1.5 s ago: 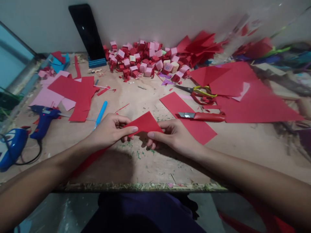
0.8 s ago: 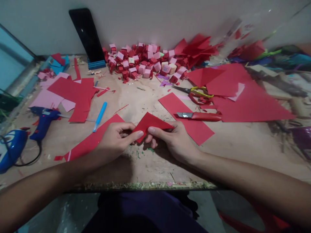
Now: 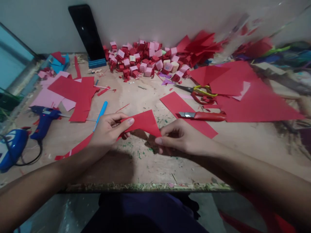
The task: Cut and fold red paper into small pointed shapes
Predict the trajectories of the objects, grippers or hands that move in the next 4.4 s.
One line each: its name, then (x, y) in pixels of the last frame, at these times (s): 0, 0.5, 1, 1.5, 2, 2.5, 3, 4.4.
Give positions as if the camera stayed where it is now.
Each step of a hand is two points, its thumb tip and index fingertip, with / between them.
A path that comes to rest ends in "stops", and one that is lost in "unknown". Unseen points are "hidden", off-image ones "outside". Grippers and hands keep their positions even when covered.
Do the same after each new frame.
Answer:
folded red paper triangle: (145, 122) (149, 139) (150, 140) (150, 139) (147, 143) (149, 143) (149, 146) (149, 149)
red utility knife: (203, 116) (203, 116) (203, 116) (203, 116) (203, 116) (203, 116) (189, 135) (152, 137)
left hand: (135, 119)/(133, 127) (141, 129)/(138, 139) (144, 143)/(146, 127) (136, 130)/(140, 129) (134, 140)/(137, 143) (141, 163)/(143, 147) (139, 170)/(142, 150) (139, 170)/(144, 149)
right hand: (150, 139)/(161, 151) (151, 128)/(155, 138) (151, 129)/(153, 137) (159, 135)/(152, 135) (153, 152)/(146, 151) (203, 120)/(195, 112) (195, 137)/(185, 127) (159, 140)/(144, 133)

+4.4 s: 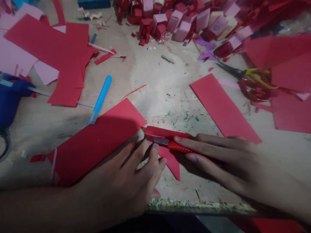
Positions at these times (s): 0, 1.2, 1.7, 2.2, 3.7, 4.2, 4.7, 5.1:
folded red paper triangle: (170, 158) (170, 155) (170, 154) (169, 152) (180, 154) (170, 98) (160, 103) (158, 101)
red utility knife: (181, 145) (198, 151) (206, 153) (215, 156) (252, 126) (261, 128) stops
left hand: (153, 184)/(162, 157) (154, 186)/(165, 159) (155, 186)/(164, 160) (153, 186)/(162, 160) (175, 161)/(172, 159) (182, 91)/(160, 87) (166, 91)/(152, 98) (162, 88)/(149, 96)
right hand: (193, 153)/(170, 138) (215, 163)/(191, 146) (224, 165)/(200, 144) (235, 168)/(212, 148) (252, 134)/(235, 117) (201, 84)/(191, 104) (191, 87)/(189, 115) (192, 91)/(187, 114)

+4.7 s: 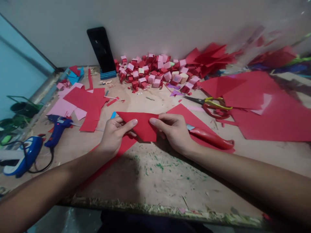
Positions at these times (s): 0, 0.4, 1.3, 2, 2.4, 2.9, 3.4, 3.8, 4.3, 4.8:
folded red paper triangle: (138, 126) (137, 125) (132, 112) (129, 112) (130, 113) (126, 111) (134, 115) (136, 122) (162, 84) (235, 52)
small red paper offcut: hidden hidden hidden hidden hidden (151, 113) (154, 113) (149, 119) (102, 89) (98, 100)
left hand: (139, 120)/(136, 123) (137, 118)/(134, 122) (143, 124)/(139, 131) (141, 124)/(137, 130) (142, 125)/(138, 131) (139, 122)/(136, 129) (145, 129)/(140, 136) (143, 128)/(136, 123) (101, 87)/(93, 86) (112, 118)/(109, 114)
right hand: (148, 118)/(156, 131) (149, 119)/(155, 131) (142, 130)/(146, 137) (142, 130)/(144, 137) (142, 127)/(145, 134) (144, 126)/(146, 133) (144, 128)/(146, 132) (143, 129)/(145, 136) (165, 96)/(161, 95) (245, 37)/(222, 60)

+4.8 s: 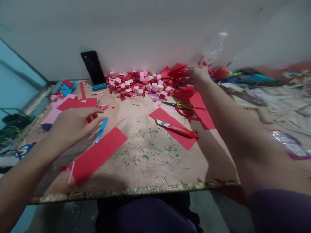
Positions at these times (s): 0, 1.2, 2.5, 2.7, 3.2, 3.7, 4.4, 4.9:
red utility knife: (178, 129) hidden (180, 116) stops
red paper strip: (173, 128) (163, 136) (144, 132) (138, 141) (118, 147) (117, 147) (135, 140) (138, 128)
wide red paper strip: (99, 155) (99, 155) (124, 147) (135, 145) stops
left hand: (105, 118)/(102, 116) (170, 145)/(165, 133) (138, 170)/(143, 150) (136, 179)/(140, 164) (131, 192)/(131, 176) (131, 189)/(130, 175) (119, 149)/(119, 151) (142, 151)/(144, 143)

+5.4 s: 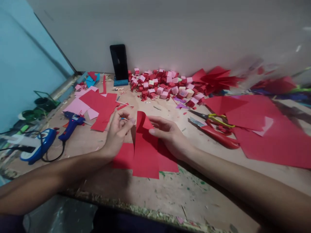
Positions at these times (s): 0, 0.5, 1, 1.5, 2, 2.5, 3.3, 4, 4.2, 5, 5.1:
red paper strip: (146, 146) (140, 158) (140, 158) (140, 159) (141, 162) (141, 164) (141, 166) (143, 160) (142, 160) (139, 148) (140, 148)
right hand: (148, 130)/(147, 118) (144, 139)/(142, 127) (148, 134)/(149, 136) (147, 133)/(149, 136) (150, 130)/(151, 137) (151, 131)/(153, 136) (150, 132)/(151, 135) (150, 134)/(152, 142) (149, 135)/(151, 142) stops

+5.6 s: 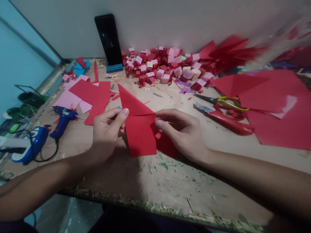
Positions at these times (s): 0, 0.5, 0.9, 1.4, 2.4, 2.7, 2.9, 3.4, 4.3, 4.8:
red paper strip: (139, 126) (144, 132) (147, 114) (147, 116) (146, 142) (146, 145) (145, 144) (145, 150) (137, 152) (141, 156)
left hand: (127, 109)/(124, 125) (131, 135)/(138, 127) (135, 121)/(129, 113) (139, 122)/(138, 118) (144, 125)/(142, 123) (144, 125)/(143, 123) (141, 123)/(139, 132) (142, 126)/(140, 133) (140, 126)/(139, 134) (143, 129)/(142, 136)
right hand: (156, 120)/(155, 117) (178, 117)/(161, 130) (156, 117)/(157, 118) (156, 119)/(154, 117) (153, 122)/(149, 121) (152, 123)/(152, 128) (152, 121)/(153, 128) (149, 129)/(148, 136) (148, 132)/(148, 140) (147, 133)/(148, 141)

